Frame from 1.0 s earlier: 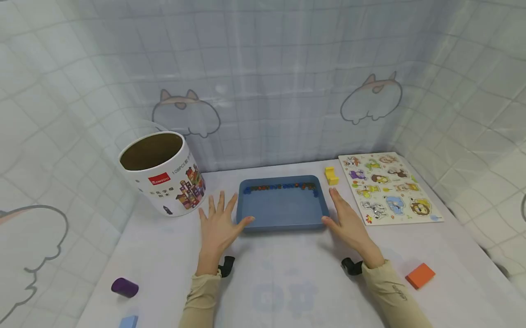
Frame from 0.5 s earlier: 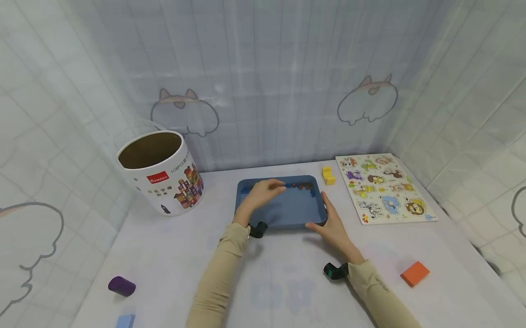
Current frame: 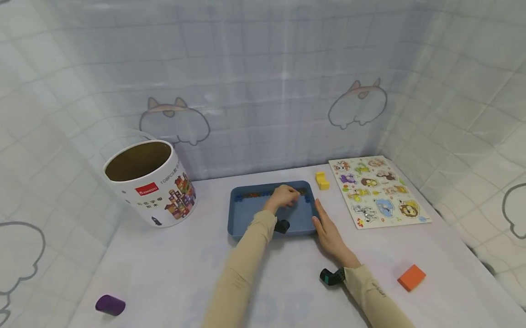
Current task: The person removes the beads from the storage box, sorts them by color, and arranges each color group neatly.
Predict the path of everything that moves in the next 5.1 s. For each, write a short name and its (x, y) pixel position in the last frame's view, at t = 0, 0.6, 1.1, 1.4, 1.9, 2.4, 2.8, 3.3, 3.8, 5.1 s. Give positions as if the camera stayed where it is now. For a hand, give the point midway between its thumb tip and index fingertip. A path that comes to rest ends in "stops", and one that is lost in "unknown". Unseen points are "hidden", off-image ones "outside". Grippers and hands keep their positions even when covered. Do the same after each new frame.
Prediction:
blue glass bead: hidden hidden hidden (298, 218) (311, 255) stops
left hand: (293, 195) (301, 201) (298, 201) (294, 222) (306, 260) (306, 250) (296, 199) (295, 195) (304, 198) (298, 260)

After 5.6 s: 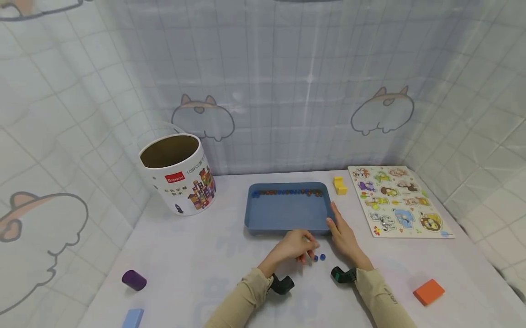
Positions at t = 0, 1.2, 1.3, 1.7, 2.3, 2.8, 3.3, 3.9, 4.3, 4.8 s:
red glass bead: hidden hidden hidden hidden (309, 214) (321, 276) stops
left hand: (313, 247) (303, 193) (304, 195) (301, 202) (305, 215) (316, 280) (311, 265) (310, 260) (313, 228) (308, 193)

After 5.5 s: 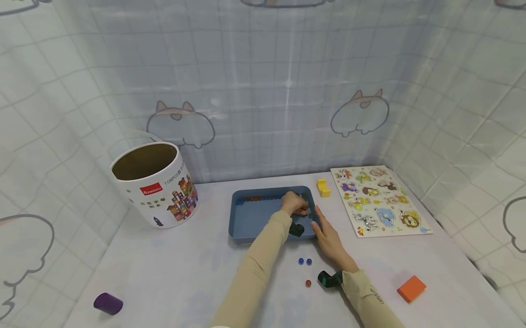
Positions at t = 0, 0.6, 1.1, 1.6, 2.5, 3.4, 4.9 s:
reddish-brown glass bead: hidden hidden (291, 224) (297, 278) (302, 284) stops
left hand: (301, 206) (299, 205) (288, 227) (292, 280) (298, 228) (304, 223) (290, 214)

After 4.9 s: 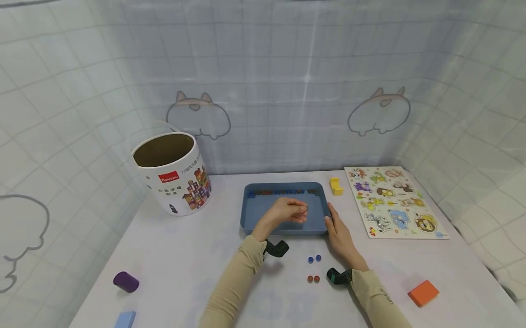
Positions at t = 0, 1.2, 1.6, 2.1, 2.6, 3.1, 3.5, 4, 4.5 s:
brown glass bead: (306, 209) (304, 279) stops
brown glass bead: hidden hidden hidden hidden hidden hidden (316, 197) (301, 239) (295, 278)
left hand: (301, 210) (299, 283) (298, 266) (302, 195) (304, 193) (314, 199) (311, 197) (295, 242) (290, 284)

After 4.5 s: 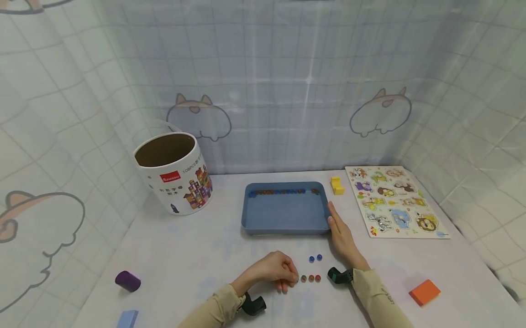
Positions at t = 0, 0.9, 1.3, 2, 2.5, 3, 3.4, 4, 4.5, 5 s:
brown glass bead: hidden hidden hidden hidden hidden (318, 197) (306, 204) (288, 273) (290, 280) (291, 278)
left hand: (291, 283) (302, 210) (311, 195) (310, 197) (316, 201) (315, 199) (301, 205) (283, 276) (285, 284) (287, 263)

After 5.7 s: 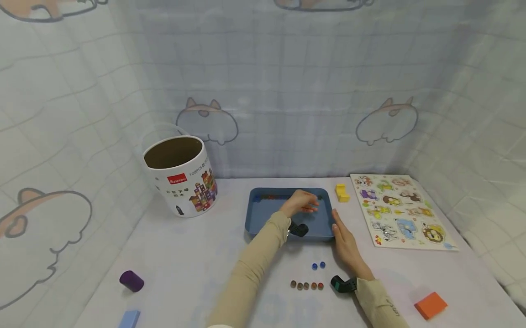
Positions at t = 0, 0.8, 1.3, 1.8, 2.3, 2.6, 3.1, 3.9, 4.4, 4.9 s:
brown glass bead: hidden hidden (320, 201) (301, 233) (283, 282) stops
left hand: (310, 200) (319, 205) (315, 204) (294, 236) (278, 286) (279, 288) (287, 219) (302, 194) (306, 201) (318, 203)

